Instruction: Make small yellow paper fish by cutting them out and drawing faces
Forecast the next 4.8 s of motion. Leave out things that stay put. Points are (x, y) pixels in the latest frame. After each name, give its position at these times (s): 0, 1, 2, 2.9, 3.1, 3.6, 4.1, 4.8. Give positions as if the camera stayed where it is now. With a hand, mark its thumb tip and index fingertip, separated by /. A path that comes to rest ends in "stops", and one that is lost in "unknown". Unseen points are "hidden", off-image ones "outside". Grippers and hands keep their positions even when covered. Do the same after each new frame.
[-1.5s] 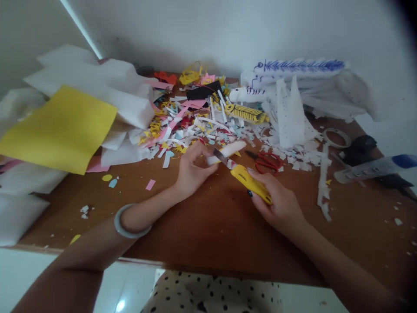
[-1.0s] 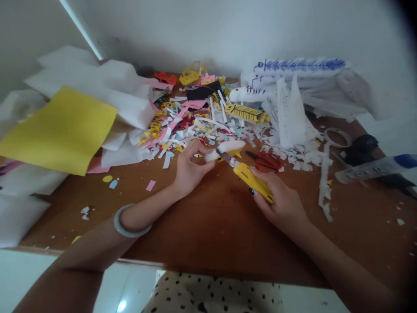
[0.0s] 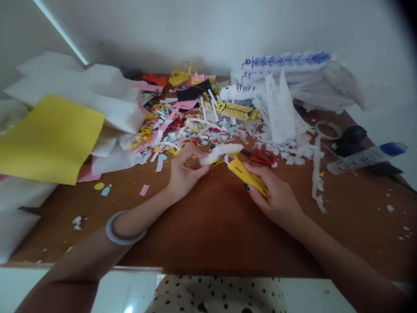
yellow utility knife: (245, 174) (247, 172) (249, 168) (249, 167) (245, 165) (246, 165) (242, 173) (244, 173)
yellow paper and white foam fish body: (222, 154) (218, 151) (216, 151) (212, 152) (213, 155) (215, 152) (215, 154) (218, 157)
left hand: (210, 162)/(204, 159) (207, 158)/(201, 155) (207, 157)/(201, 155) (204, 157)/(198, 155) (206, 158)/(202, 157) (211, 161)/(202, 147) (209, 162)/(204, 157) (211, 164)/(206, 162)
right hand: (252, 187)/(246, 168) (253, 184)/(247, 167) (255, 180)/(249, 163) (255, 181)/(250, 167) (253, 177)/(248, 164) (251, 180)/(247, 165) (248, 186)/(244, 170) (250, 185)/(245, 169)

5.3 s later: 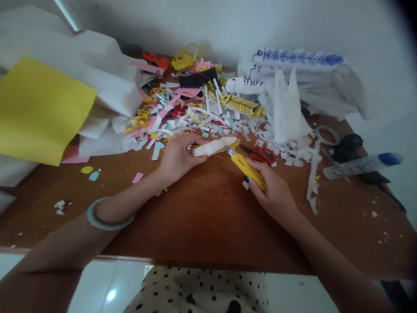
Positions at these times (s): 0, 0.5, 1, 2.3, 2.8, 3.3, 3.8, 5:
yellow utility knife: (245, 168) (244, 170) (243, 170) (244, 166) (249, 168) (247, 161) (249, 157) (269, 155)
right hand: (250, 181)/(246, 163) (249, 181)/(246, 163) (248, 181)/(245, 164) (251, 178)/(248, 162) (254, 177)/(250, 161) (254, 173)/(250, 156) (258, 169)/(253, 154) (272, 162)/(273, 152)

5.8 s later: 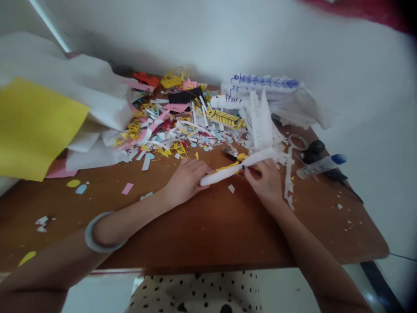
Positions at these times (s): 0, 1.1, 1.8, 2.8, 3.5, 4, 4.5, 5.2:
yellow paper and white foam fish body: (220, 174) (214, 169) (221, 168) (218, 172) (220, 173) (218, 173) (215, 167) (215, 167)
white foam offcut strip: (261, 156) (214, 138) stops
left hand: (211, 183)/(211, 175) (206, 176)/(200, 170) (206, 172)/(201, 169) (202, 176)/(205, 169) (197, 173)/(202, 163) (202, 167)/(206, 158) (199, 173)/(202, 159) (202, 174)/(198, 167)
right hand: (247, 167)/(248, 169) (230, 173)/(229, 146) (236, 171)/(236, 153) (234, 176)/(230, 161) (237, 174)/(233, 161) (244, 175)/(235, 177) (230, 175)/(238, 150) (232, 172)/(234, 154)

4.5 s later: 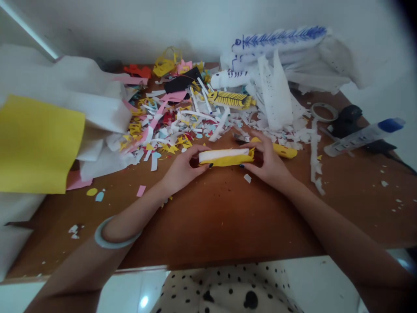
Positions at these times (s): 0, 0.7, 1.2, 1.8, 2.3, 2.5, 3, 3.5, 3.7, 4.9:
yellow paper and white foam fish body: (225, 157) (226, 157) (226, 155) (226, 159) (225, 154) (226, 157) (225, 153) stops
left hand: (209, 166)/(210, 151) (212, 166)/(207, 159) (211, 159)/(208, 154) (213, 158)/(208, 159) (208, 155)/(205, 156) (209, 156)/(204, 157) (207, 153)/(204, 152) (206, 153)/(202, 151) (208, 154)/(203, 150) (212, 161)/(206, 138)
right hand: (243, 164)/(250, 133) (245, 160)/(246, 139) (245, 159)/(247, 139) (244, 158)/(247, 142) (246, 157)/(250, 140) (245, 159)/(251, 139) (257, 150)/(262, 133) (258, 151)/(268, 131) (257, 151)/(269, 130) (265, 155)/(259, 146)

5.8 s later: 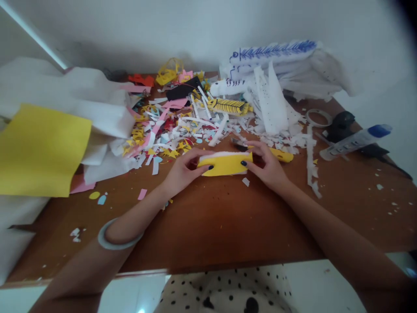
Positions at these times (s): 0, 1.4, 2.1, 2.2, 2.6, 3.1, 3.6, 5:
yellow paper and white foam fish body: (225, 163) (231, 159) (233, 163) (231, 164) (233, 166) (230, 170) (226, 175) (231, 169)
left hand: (211, 167)/(213, 155) (211, 164)/(206, 148) (207, 169)/(208, 158) (206, 170)/(209, 159) (208, 174)/(212, 170) (214, 179)/(222, 168) (216, 181)/(226, 172) (210, 177)/(217, 171)
right hand: (244, 163)/(245, 145) (246, 160)/(250, 145) (249, 164)/(252, 148) (249, 164)/(253, 147) (249, 166)/(243, 152) (246, 171)/(239, 169) (242, 173)/(228, 173) (247, 169)/(235, 164)

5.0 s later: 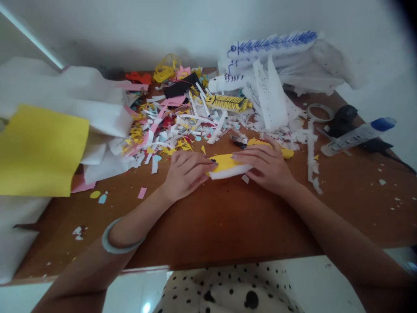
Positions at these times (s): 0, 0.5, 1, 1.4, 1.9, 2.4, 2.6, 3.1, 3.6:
yellow utility knife: (264, 145) (264, 145) (264, 145) (263, 146) (274, 144) (295, 133) (297, 133) (326, 119) (313, 128)
left hand: (209, 175)/(216, 169) (212, 171)/(212, 163) (193, 152)/(193, 141) (218, 186)/(225, 179) (201, 167)/(207, 164) (200, 166)/(207, 163) (201, 167)/(207, 164) (200, 167)/(206, 163) (215, 183)/(216, 177)
right hand: (246, 166)/(233, 161) (242, 166)/(240, 144) (247, 160)/(248, 136) (269, 150)/(270, 144) (274, 134)/(268, 146) (285, 136)/(280, 131) (287, 143)/(280, 126) (311, 127)/(308, 114) (300, 136)/(297, 126)

